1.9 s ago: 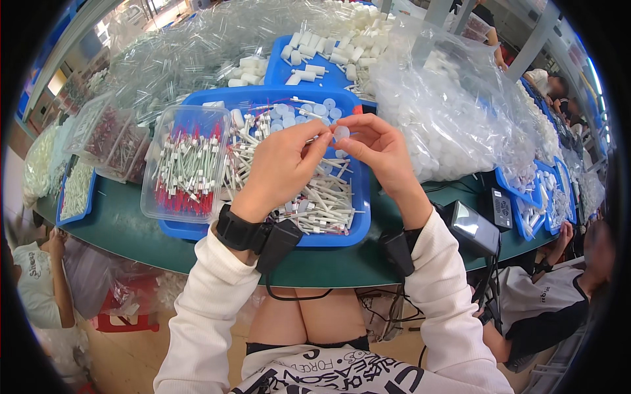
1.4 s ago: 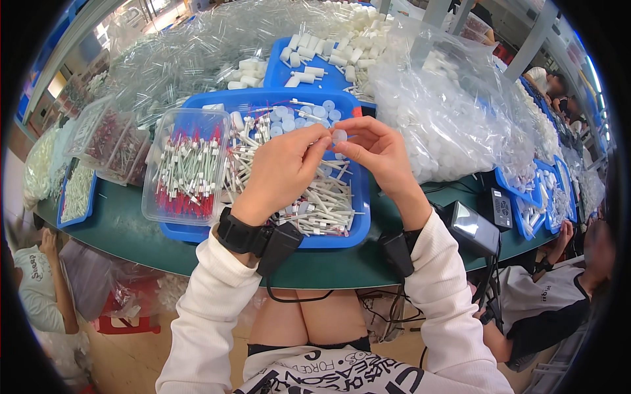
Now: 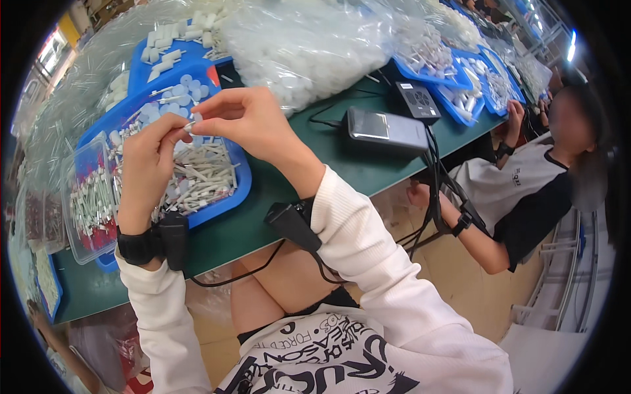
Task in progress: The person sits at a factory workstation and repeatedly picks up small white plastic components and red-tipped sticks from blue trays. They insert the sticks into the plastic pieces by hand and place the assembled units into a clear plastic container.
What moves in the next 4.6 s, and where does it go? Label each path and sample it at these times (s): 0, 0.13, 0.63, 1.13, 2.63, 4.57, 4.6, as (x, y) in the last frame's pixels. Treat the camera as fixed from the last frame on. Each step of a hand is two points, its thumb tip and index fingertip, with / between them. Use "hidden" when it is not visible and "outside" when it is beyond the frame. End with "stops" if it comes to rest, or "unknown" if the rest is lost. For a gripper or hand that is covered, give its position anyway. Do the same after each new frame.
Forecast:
left hand: (178, 129)/(185, 124) (178, 131)/(187, 124) (180, 137)/(188, 124) (193, 133)/(198, 119) (162, 117)/(152, 97) (147, 109)/(137, 96) (145, 107)/(137, 94)
right hand: (200, 128)/(199, 114) (202, 131)/(200, 117) (200, 133)/(198, 121) (199, 124)/(201, 114) (188, 106)/(188, 89) (174, 112)/(175, 107) (173, 111)/(175, 106)

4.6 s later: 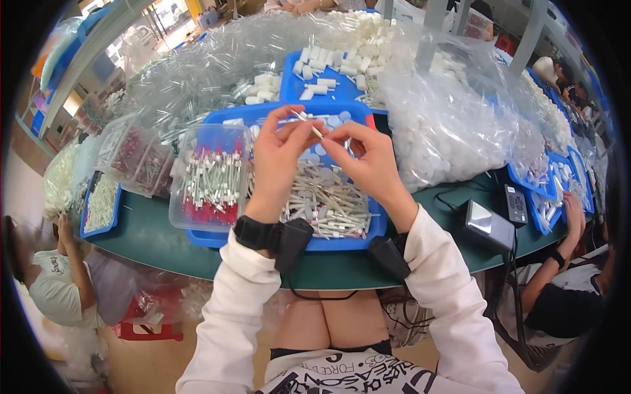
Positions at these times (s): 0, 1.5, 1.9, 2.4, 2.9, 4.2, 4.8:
white red-tipped stick: (308, 125) (326, 138) (336, 146) (336, 150) stops
left hand: (305, 124)/(294, 106) (331, 140)/(332, 140) (334, 147)/(334, 144) (329, 153)/(328, 150) (329, 157)/(327, 151) (322, 151)/(326, 141) (320, 151)/(328, 146)
right hand: (331, 141)/(332, 137) (348, 150)/(346, 129) (347, 152)/(343, 130) (346, 157)/(344, 136) (346, 158)/(343, 139) (346, 156)/(345, 139) (346, 155)/(342, 144)

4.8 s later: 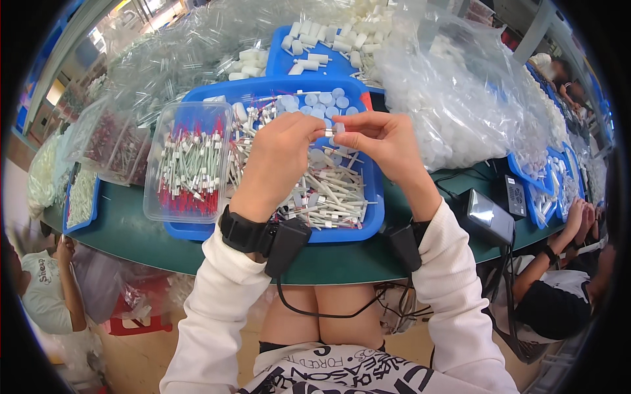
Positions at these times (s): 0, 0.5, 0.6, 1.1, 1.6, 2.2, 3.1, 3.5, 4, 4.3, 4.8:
white red-tipped stick: (326, 132) (327, 133) (328, 133) (338, 124) hidden hidden hidden hidden hidden hidden hidden
translucent round plastic cap: (339, 129) (339, 130) (340, 130) (347, 119) hidden hidden hidden hidden hidden hidden hidden
translucent round plastic cap: hidden hidden hidden hidden hidden (364, 99) (346, 100) (355, 96) (349, 101) (337, 112) (338, 116)
white red-tipped stick: hidden hidden hidden hidden hidden hidden (303, 134) (309, 129) (316, 121) (321, 117) (324, 120)
left hand: (311, 131)/(320, 126) (312, 134)/(322, 125) (311, 137)/(322, 127) (305, 120)/(302, 103) (283, 136)/(286, 128) (292, 105)/(292, 98) (323, 138)/(321, 128) (294, 143)/(302, 130) (306, 123)/(311, 116) (315, 123)/(321, 133) (323, 126)/(326, 136)
right hand: (340, 136)/(336, 125) (340, 139)/(335, 120) (340, 140)/(336, 121) (347, 127)/(348, 110) (345, 127)/(357, 119) (361, 109)/(358, 91) (361, 98)/(343, 95) (364, 95)/(350, 90) (355, 102)/(347, 93) (345, 116)/(336, 102) (344, 127)/(336, 105)

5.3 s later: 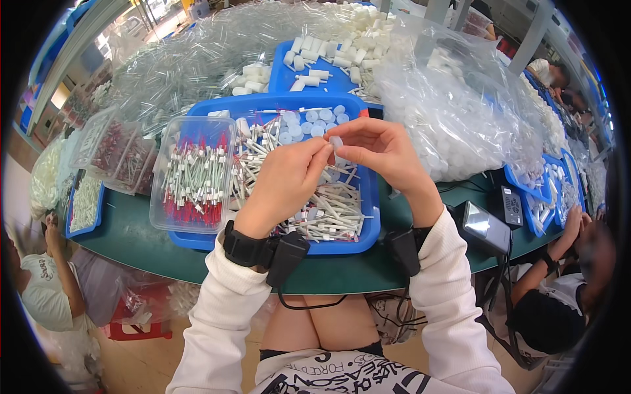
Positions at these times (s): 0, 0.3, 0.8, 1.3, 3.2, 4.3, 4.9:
left hand: (328, 150)/(329, 158) (329, 153)/(330, 159) (320, 152)/(326, 125) (317, 147)/(323, 142) (331, 141)/(337, 137) (291, 122)/(290, 113) (320, 98)/(309, 99)

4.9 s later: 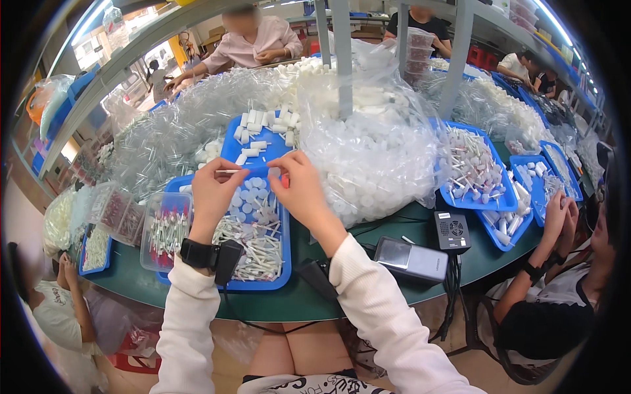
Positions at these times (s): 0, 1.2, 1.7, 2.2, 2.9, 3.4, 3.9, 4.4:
white red-tipped stick: (231, 171) (277, 194) (272, 202) (274, 201) (279, 199) (280, 198) (276, 206) (268, 199)
translucent round plastic cap: hidden (290, 187) (290, 189) (291, 191) (291, 194) (289, 195) (286, 203) (279, 197)
left hand: (245, 172)/(238, 173) (283, 198)/(286, 198) (281, 198)/(285, 195) (282, 200)/(282, 197) (283, 204)/(285, 194) (274, 200)/(277, 199) (270, 205)/(272, 204) (254, 202)/(255, 195)
right hand: (271, 176)/(272, 163) (295, 188)/(288, 178) (292, 189)/(290, 177) (292, 196)/(290, 181) (290, 201)/(290, 186) (292, 204)/(290, 188) (288, 209)/(285, 199) (281, 206)/(278, 194)

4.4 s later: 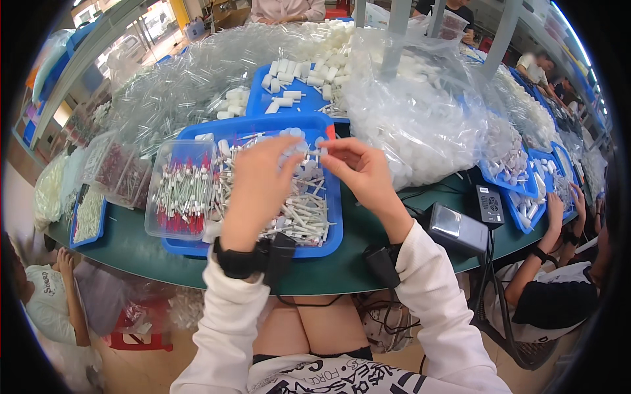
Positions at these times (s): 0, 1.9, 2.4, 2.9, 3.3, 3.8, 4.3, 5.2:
white red-tipped stick: hidden (312, 132) (321, 146) (317, 157) (309, 147) (321, 145) (326, 149) (320, 158)
translucent round plastic cap: hidden (346, 133) (353, 133) (330, 161) (327, 156) (340, 146) (339, 148) (332, 154)
left hand: (296, 154)/(296, 146) (306, 135)/(303, 129) (319, 154)/(316, 144) (319, 153)/(322, 149) (312, 144)/(315, 143) (312, 146)/(324, 150) (317, 153)/(322, 154) (318, 162)/(320, 162)
right hand: (326, 161)/(322, 148) (344, 143)/(346, 124) (351, 144)/(352, 125) (329, 165)/(326, 151) (328, 162)/(329, 145) (340, 157)/(336, 135) (341, 155)/(335, 136) (334, 167)/(331, 144)

